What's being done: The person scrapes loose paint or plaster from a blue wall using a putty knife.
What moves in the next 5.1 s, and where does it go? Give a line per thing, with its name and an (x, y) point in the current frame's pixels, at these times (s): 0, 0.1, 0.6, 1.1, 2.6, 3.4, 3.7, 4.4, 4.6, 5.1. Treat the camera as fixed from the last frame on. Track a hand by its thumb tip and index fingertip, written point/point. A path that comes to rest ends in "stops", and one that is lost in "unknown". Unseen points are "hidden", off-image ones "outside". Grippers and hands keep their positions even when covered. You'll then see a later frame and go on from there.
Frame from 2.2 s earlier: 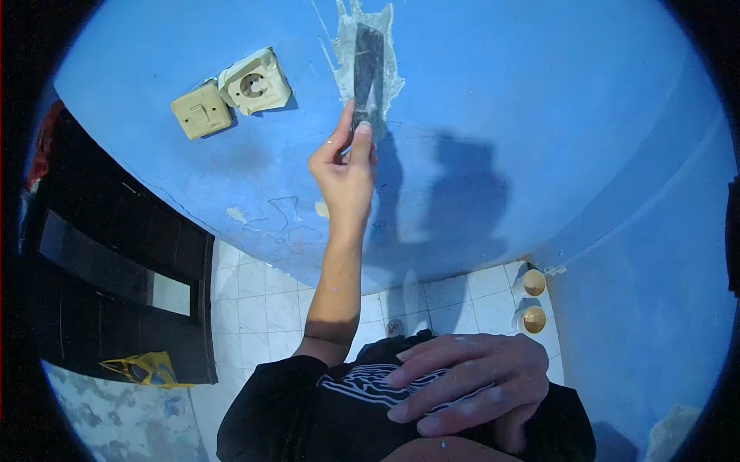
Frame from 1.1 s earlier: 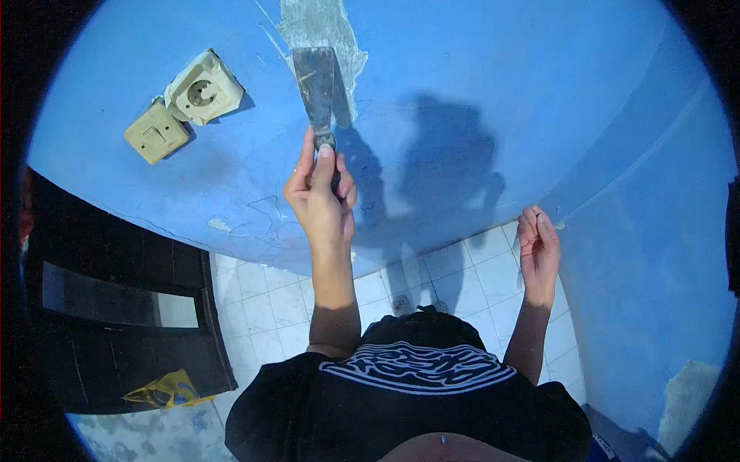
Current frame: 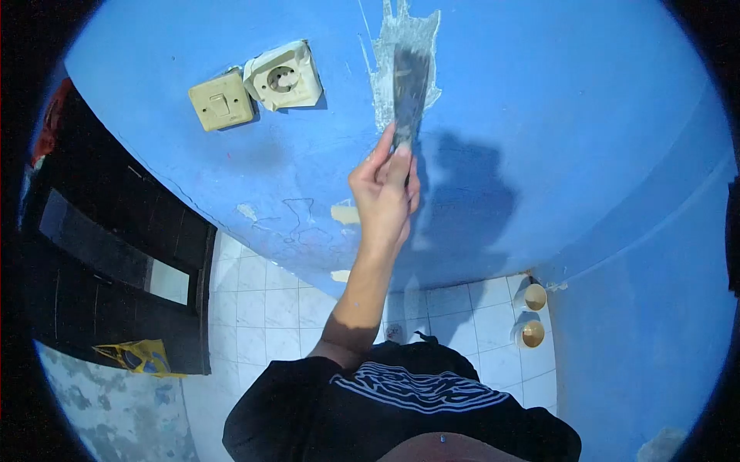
metal putty knife: (407, 115) (419, 97) (412, 113) (414, 112) (411, 126) (411, 115) (418, 103) (409, 125) (419, 90) (414, 115)
left hand: (408, 150)/(396, 124) (420, 129)/(406, 102) (413, 142)/(398, 119) (419, 142)/(401, 116) (415, 157)/(400, 131) (414, 154)/(403, 129) (423, 134)/(409, 109) (412, 155)/(399, 132) (423, 125)/(408, 98) (414, 144)/(399, 120)
right hand: (470, 352)/(472, 344) (467, 360)/(469, 348) (497, 280)/(478, 242) (608, 413)/(578, 349) (585, 456)/(591, 448) (610, 452)/outside (593, 397)/(581, 385) (522, 313)/(357, 415) (525, 220)/(333, 260) (442, 297)/(374, 264)

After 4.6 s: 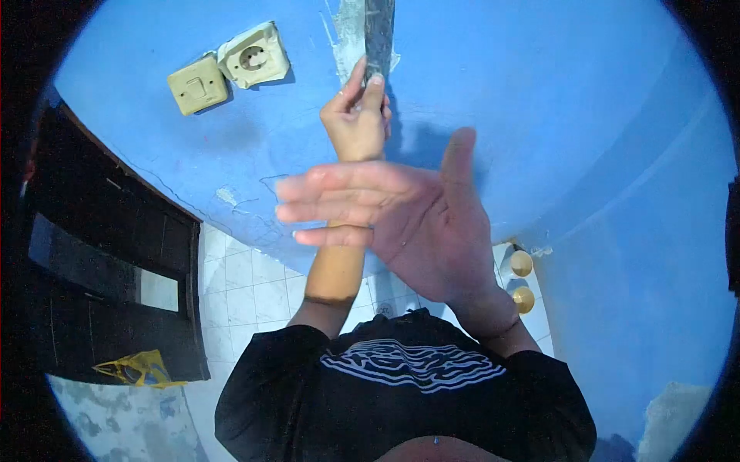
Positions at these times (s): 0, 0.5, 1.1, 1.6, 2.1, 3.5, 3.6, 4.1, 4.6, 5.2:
metal putty knife: (377, 52) (375, 76) (382, 66) (369, 86) (371, 67) (381, 57) (378, 64) (384, 57) (377, 49) (382, 57)
left hand: (382, 81)/(368, 61) (377, 102)/(362, 83) (387, 90)/(372, 72) (374, 111)/(358, 95) (373, 93)/(359, 75) (387, 86)/(364, 60) (388, 91)/(363, 63) (389, 87)/(366, 57) (383, 79)/(364, 50) (366, 77)/(373, 53)
right hand: (475, 129)/(301, 175) (399, 181)/(338, 174) (545, 212)/(408, 180) (475, 205)/(391, 209) (569, 360)/(527, 349) (458, 318)/(454, 316) (458, 313)/(455, 311) (444, 201)/(446, 183) (396, 57)/(397, 19) (391, 26)/(378, 5)

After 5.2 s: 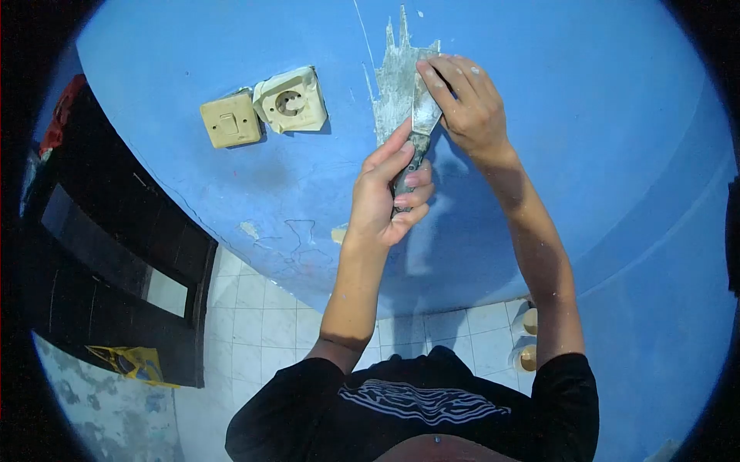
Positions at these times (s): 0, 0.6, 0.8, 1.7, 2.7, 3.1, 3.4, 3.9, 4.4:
metal putty knife: (423, 125) (429, 123) (425, 140) (426, 123) (432, 120) (433, 128) (433, 128) (432, 114) (431, 122)
left hand: (405, 147)/(415, 117) (417, 149)/(421, 123) (423, 177)/(413, 145) (427, 150)/(418, 120) (429, 143)/(417, 120) (434, 152)/(425, 129) (434, 155)/(424, 131) (431, 138)/(422, 117) (428, 148)/(421, 125)

